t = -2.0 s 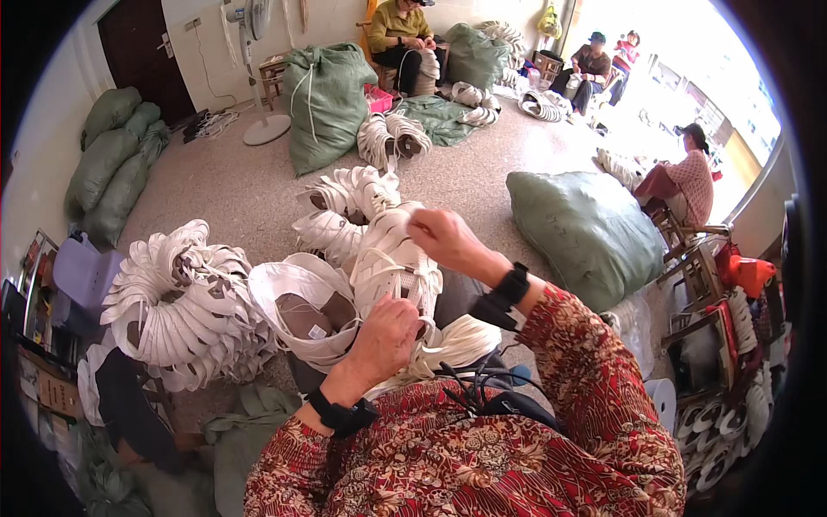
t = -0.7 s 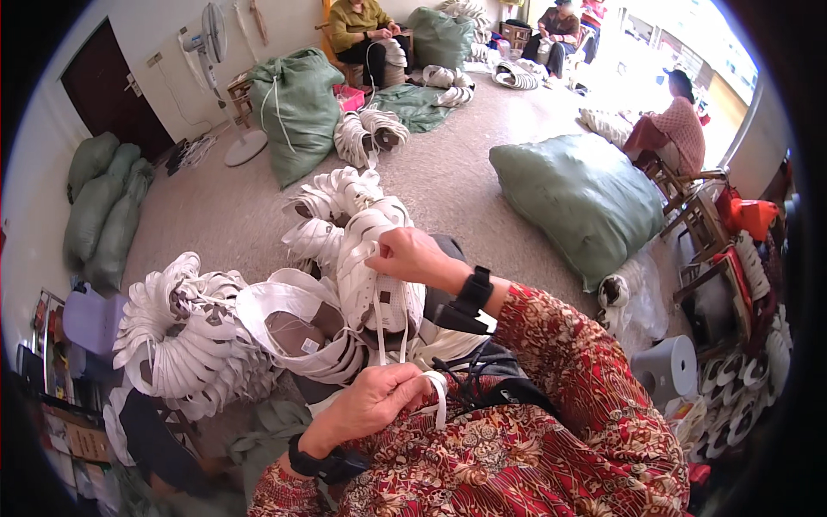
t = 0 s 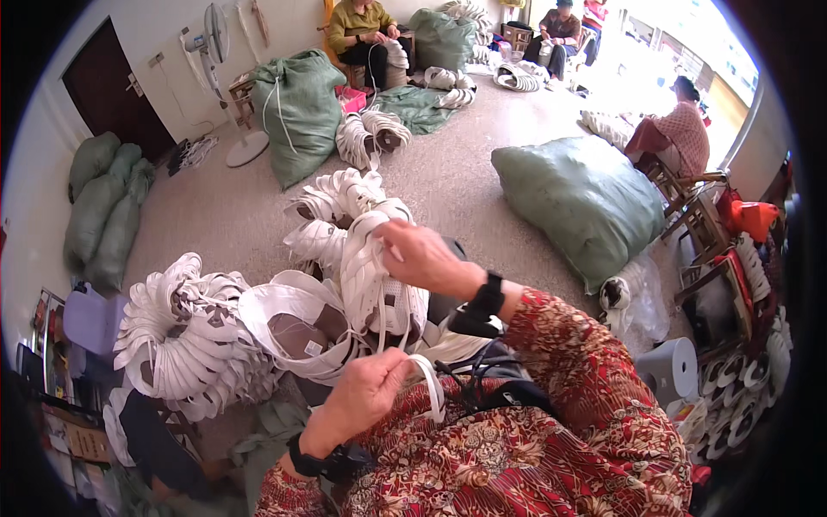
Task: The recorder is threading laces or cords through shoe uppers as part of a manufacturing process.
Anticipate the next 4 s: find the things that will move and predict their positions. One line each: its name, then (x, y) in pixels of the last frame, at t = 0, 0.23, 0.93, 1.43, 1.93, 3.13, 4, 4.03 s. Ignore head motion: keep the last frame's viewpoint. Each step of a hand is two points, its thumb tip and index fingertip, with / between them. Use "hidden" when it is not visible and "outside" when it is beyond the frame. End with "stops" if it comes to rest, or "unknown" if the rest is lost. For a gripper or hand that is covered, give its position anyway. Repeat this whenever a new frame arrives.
flat white shoelace: (402, 343) (406, 335) (427, 320) (405, 327) (399, 320) (416, 374) (398, 362) (402, 359)
left hand: (414, 368)/(410, 369) (408, 352)/(401, 350) (422, 348)/(412, 353) (407, 342)/(398, 344) (398, 330)/(395, 337) (429, 429)/(446, 441) (394, 431)/(409, 443) (398, 430)/(411, 442)
right hand: (390, 249)/(382, 235) (414, 325)/(408, 319) (467, 273)/(458, 274) (407, 279)/(408, 274) (422, 276)/(422, 276) (366, 243)/(380, 234) (432, 271)/(434, 264) (437, 282)/(438, 275)

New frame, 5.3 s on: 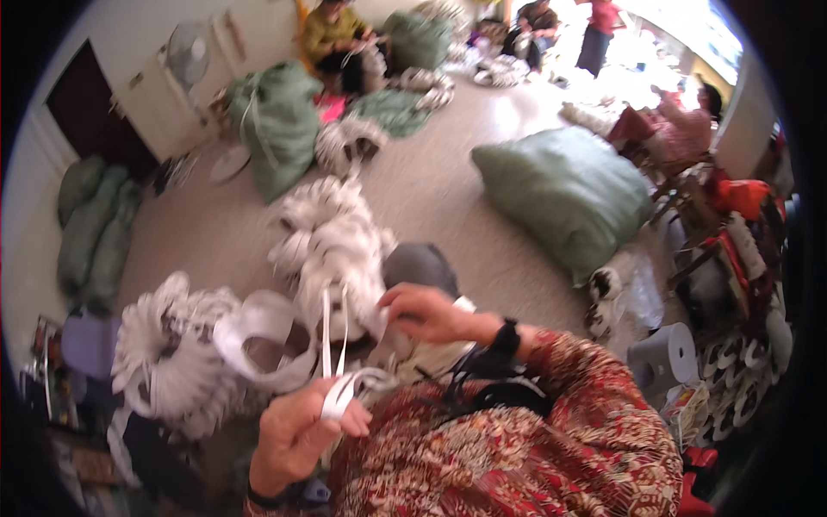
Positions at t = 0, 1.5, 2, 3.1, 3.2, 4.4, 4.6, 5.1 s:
flat white shoelace: (341, 368) (335, 342) (349, 320) (346, 296) (331, 299) (374, 282) (385, 298) (353, 300)
left hand: (340, 421)/(353, 428) (322, 358)/(323, 363) (356, 305)/(347, 304) (259, 325)/(266, 316) (262, 327)/(264, 312) (388, 307)/(374, 293) (381, 312)/(369, 305) (377, 313)/(366, 303)
right hand: (397, 325)/(393, 322) (346, 302)/(342, 310) (350, 318)/(347, 326) (494, 272)/(482, 285) (518, 260)/(507, 274) (504, 253)/(504, 254) (433, 272)/(435, 279) (385, 305)/(387, 310)

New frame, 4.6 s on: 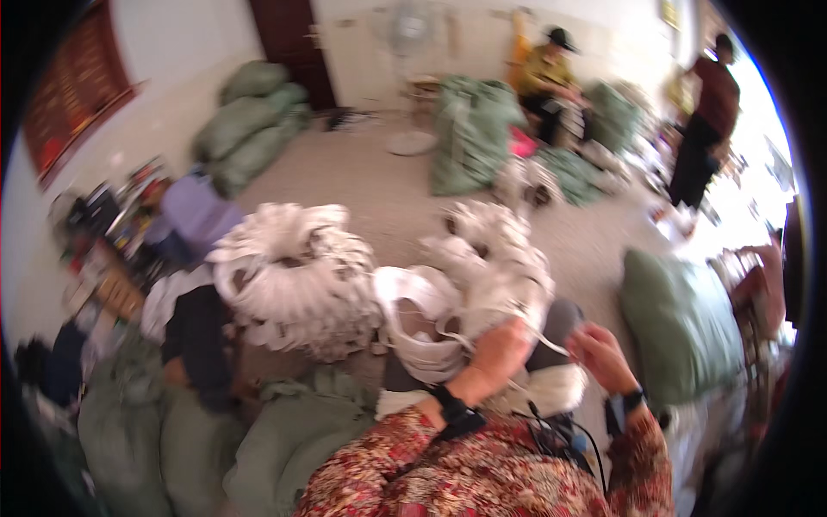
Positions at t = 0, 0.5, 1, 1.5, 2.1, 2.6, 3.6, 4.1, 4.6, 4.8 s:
flat white shoelace: (532, 331) (511, 318) (514, 312) (513, 317) (506, 320) (496, 321) (518, 308) (514, 319) (487, 327) (473, 343)
left hand: (524, 340)/(518, 330) (522, 339)/(517, 326) (525, 342)/(522, 323) (515, 343)/(518, 326) (512, 331)/(515, 332) (426, 312)/(433, 322) (516, 308)/(519, 304) (510, 327)/(509, 318) (443, 349)/(449, 347) (378, 388)/(381, 389)
right hand: (579, 331)/(576, 338) (533, 336)/(531, 341) (539, 325)/(540, 323) (530, 328)/(535, 327) (519, 334)/(526, 333) (535, 315)/(541, 310) (532, 315)/(532, 306) (525, 326)/(527, 326) (526, 336)/(532, 329) (526, 334)/(531, 322)

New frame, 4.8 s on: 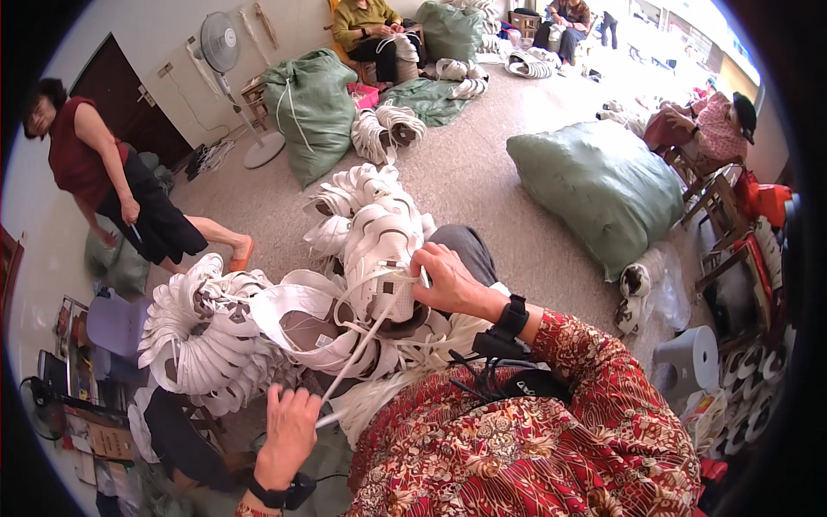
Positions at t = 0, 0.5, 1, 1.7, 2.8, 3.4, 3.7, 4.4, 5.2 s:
flat white shoelace: (370, 323) (383, 277) (378, 269) (398, 255) (421, 267) (413, 262) (402, 267) (384, 271) (408, 261)
left hand: (313, 409)/(316, 408) (374, 332)/(367, 317) (354, 282)/(357, 271) (355, 284)/(358, 274) (370, 259)/(368, 259) (367, 261)/(365, 262) (371, 266)/(368, 268) (367, 288)/(364, 272) (366, 276)/(364, 270)
right hand: (420, 286)/(419, 272) (417, 293)/(418, 272) (414, 281)/(411, 267) (468, 204)/(459, 214) (506, 251)/(502, 249) (465, 258)/(458, 244) (401, 291)/(392, 279) (398, 285)/(392, 274) (396, 296)/(406, 293)

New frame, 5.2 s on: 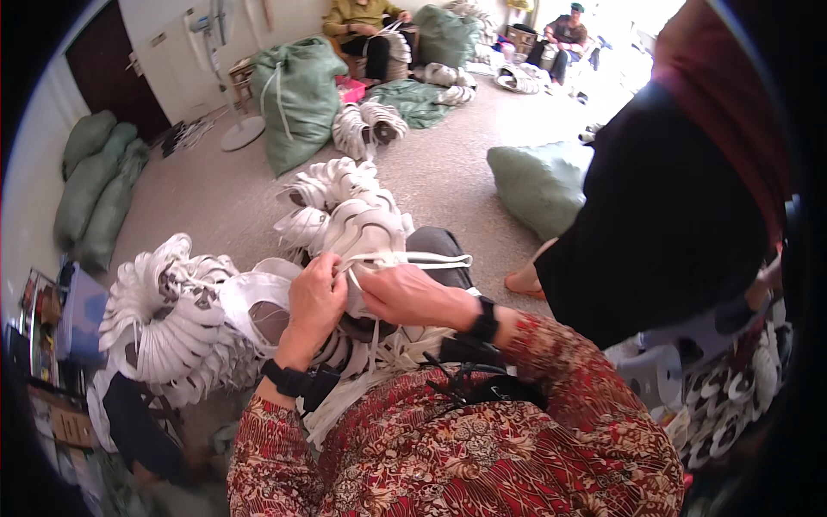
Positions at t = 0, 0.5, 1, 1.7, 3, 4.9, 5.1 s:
flat white shoelace: (385, 260) (395, 278) (373, 268) (389, 280) (368, 269) (371, 272) (378, 272)
left hand: (340, 271)/(339, 265) (346, 279)/(342, 267) (345, 248)/(349, 246) (361, 282)/(355, 274) (377, 301)/(372, 298) (238, 290)/(239, 271) (331, 297)/(332, 277)
right hand: (371, 294)/(380, 292) (530, 325)/(532, 328) (403, 281)/(413, 286) (451, 300)/(459, 310) (383, 275)/(384, 264) (482, 278)/(470, 296) (530, 252)/(526, 283)

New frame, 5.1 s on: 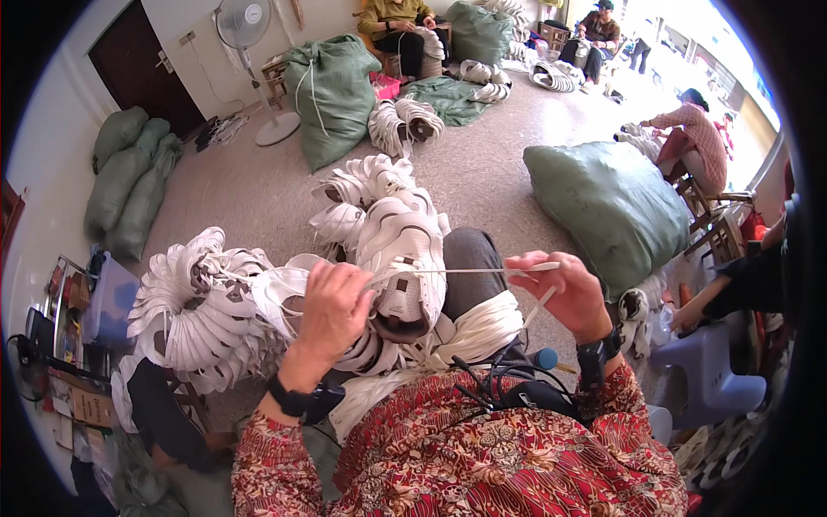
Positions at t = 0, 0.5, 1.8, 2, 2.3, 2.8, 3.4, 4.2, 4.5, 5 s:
flat white shoelace: (413, 270) (444, 264) (409, 271) (411, 270) (406, 273) (403, 275) (394, 275) (410, 275) (402, 273) (411, 285)
left hand: (366, 293)/(368, 273) (395, 298)/(394, 278) (434, 306)/(425, 282) (420, 298)/(424, 284) (404, 294)/(415, 284) (418, 292)/(422, 290) (356, 304)/(356, 294) (402, 276)/(401, 271) (388, 278)/(388, 268) (408, 305)/(405, 295)
right hand: (566, 257)/(560, 289) (644, 227)/(641, 242) (441, 284)/(442, 280) (435, 283)/(440, 279) (425, 287)/(438, 284) (431, 299)/(442, 296) (432, 278)/(433, 270) (422, 290)/(423, 286) (419, 289)/(423, 285) (433, 298)/(437, 294)

